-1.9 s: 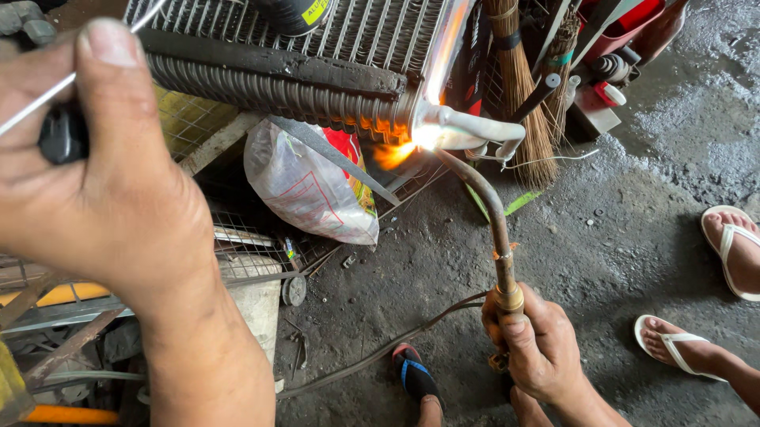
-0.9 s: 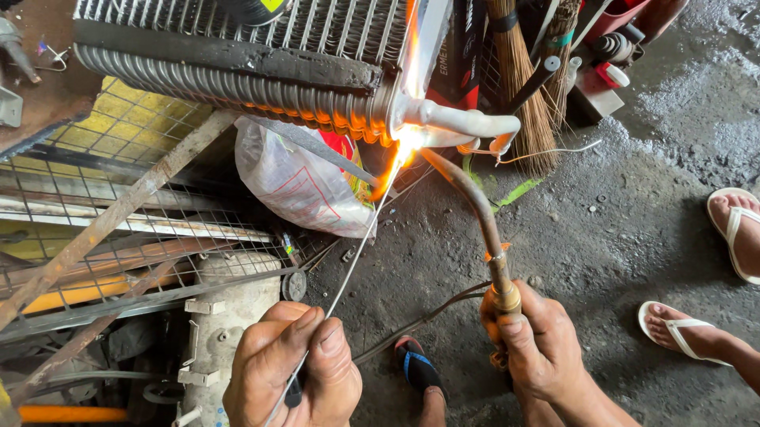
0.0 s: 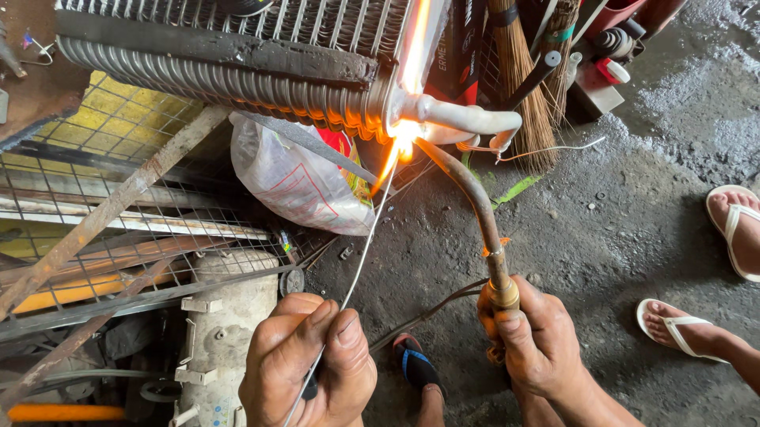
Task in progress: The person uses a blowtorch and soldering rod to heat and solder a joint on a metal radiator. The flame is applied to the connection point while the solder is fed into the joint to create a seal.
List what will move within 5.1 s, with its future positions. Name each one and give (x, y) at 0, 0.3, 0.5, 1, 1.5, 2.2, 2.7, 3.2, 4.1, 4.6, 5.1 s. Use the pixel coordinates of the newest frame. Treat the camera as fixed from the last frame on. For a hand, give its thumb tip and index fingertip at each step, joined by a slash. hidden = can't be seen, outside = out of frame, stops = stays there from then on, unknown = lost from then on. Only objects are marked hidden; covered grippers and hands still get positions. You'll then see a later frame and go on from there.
thin silver soldering rod: (350, 293) (351, 294) (354, 291) (355, 294) (358, 293) (362, 284) (365, 288) (364, 294) (367, 292) stops
green lighter with black top: (309, 387) (312, 388) (319, 378) (317, 393) (322, 391) (334, 372) (334, 380) (332, 389) (335, 389) (338, 379) (340, 377)
left hand: (352, 314)/(320, 309) (356, 313)/(325, 306) (363, 303)/(332, 296) (357, 315)/(325, 314) (364, 314)/(334, 309) (371, 294)/(342, 289) (371, 303)/(342, 299) (370, 311)/(343, 307) (373, 310)/(344, 307) (373, 300)/(345, 295) (376, 298)/(348, 294)

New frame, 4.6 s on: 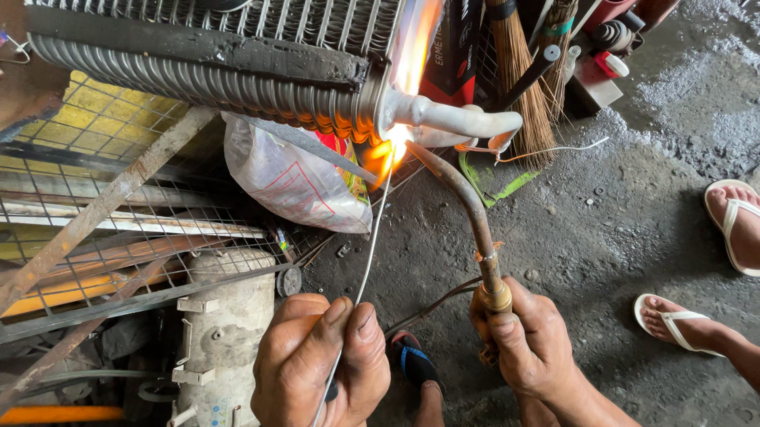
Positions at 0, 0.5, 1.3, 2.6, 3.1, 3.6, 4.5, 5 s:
green lighter with black top: (330, 390) (332, 388) (335, 381) (334, 402) (336, 395) (336, 395) (342, 377) (343, 376)
left hand: (367, 305)/(337, 303) (370, 304)/(340, 302) (369, 294)/(339, 294) (371, 313)/(340, 316) (370, 306)/(341, 308) (372, 307)/(343, 305) (378, 289)/(347, 288) (377, 286)/(348, 288)

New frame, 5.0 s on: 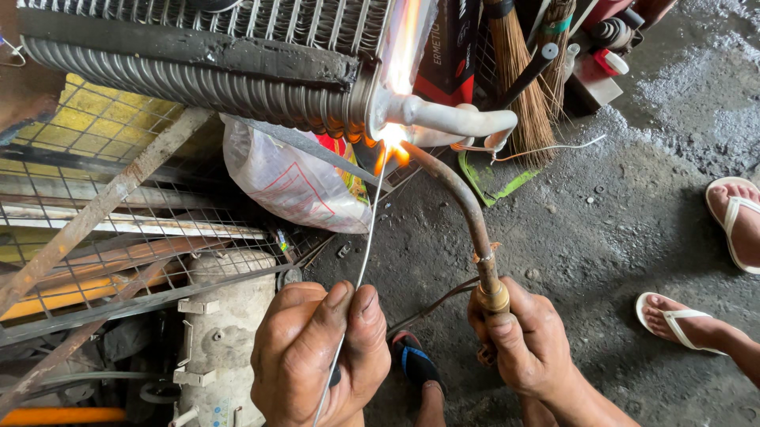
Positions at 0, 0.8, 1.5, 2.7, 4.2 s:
thin silver soldering rod: (359, 283) (360, 283) (61, 240) outside (339, 287)
green lighter with black top: (335, 376) (336, 374) (36, 391) (83, 196) (297, 398)
left hand: (370, 285)/(340, 288) (376, 285)/(344, 284) (38, 314)/(129, 327) outside/(55, 143) (351, 294)/(315, 303)

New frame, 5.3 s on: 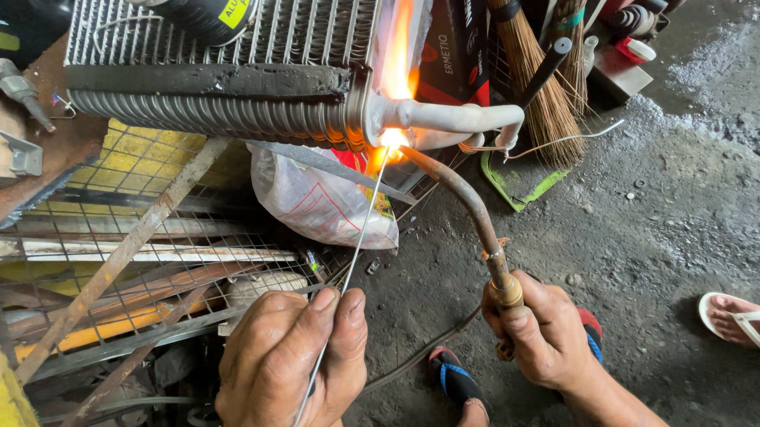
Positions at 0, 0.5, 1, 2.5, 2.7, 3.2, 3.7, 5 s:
thin silver soldering rod: (346, 285) (348, 279) (350, 276) (355, 278) (355, 279) (357, 283) (357, 278) (141, 357)
green lighter with black top: (311, 385) (321, 374) (325, 375) (334, 374) (335, 373) (336, 375) hidden (132, 418)
left hand: (358, 288)/(327, 295) (362, 275)/(334, 278) (360, 272)/(335, 281) (367, 270)/(344, 274) (367, 270)/(344, 274) (368, 271)/(344, 275) (367, 266)/(345, 269) (89, 364)/(105, 331)

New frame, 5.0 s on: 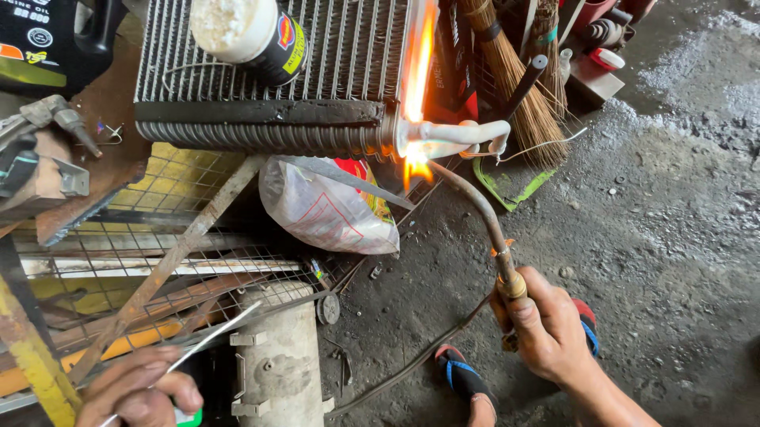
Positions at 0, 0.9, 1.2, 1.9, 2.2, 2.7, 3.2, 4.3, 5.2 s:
thin silver soldering rod: (184, 359) (24, 167) (61, 183) (216, 297) (320, 302) (338, 293) (341, 294) stops
green lighter with black top: (180, 415) (138, 211) (161, 223) (208, 350) hidden hidden hidden hidden hidden
left hand: (140, 367)/(149, 337) (24, 132)/(56, 133) (67, 152)/(98, 154) (145, 352)/(153, 361) (283, 361)/(248, 367) (299, 356)/(288, 361) (306, 346)/(303, 351) (327, 342)/(315, 343) (313, 342)/(312, 346)

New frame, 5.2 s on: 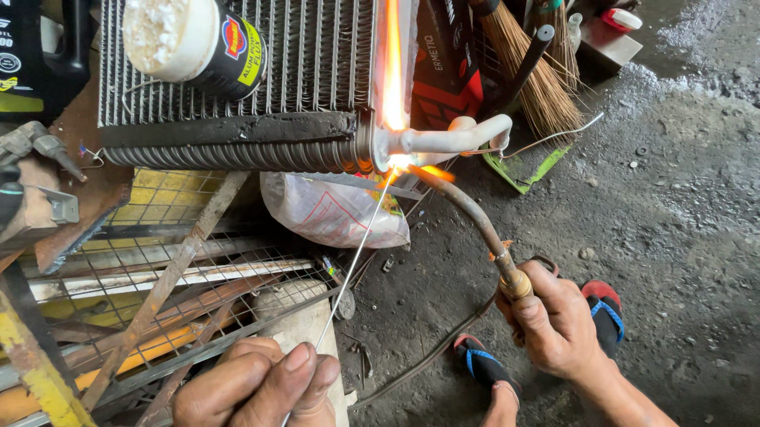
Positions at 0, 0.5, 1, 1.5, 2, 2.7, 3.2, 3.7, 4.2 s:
left hand: (309, 353)/(305, 360) (312, 352)/(308, 356) (317, 349)/(312, 353) (322, 351)/(315, 354) (324, 355)/(317, 356) (328, 352)/(320, 350) (330, 352)/(322, 350) (329, 363)/(322, 361) (332, 366)/(322, 363)

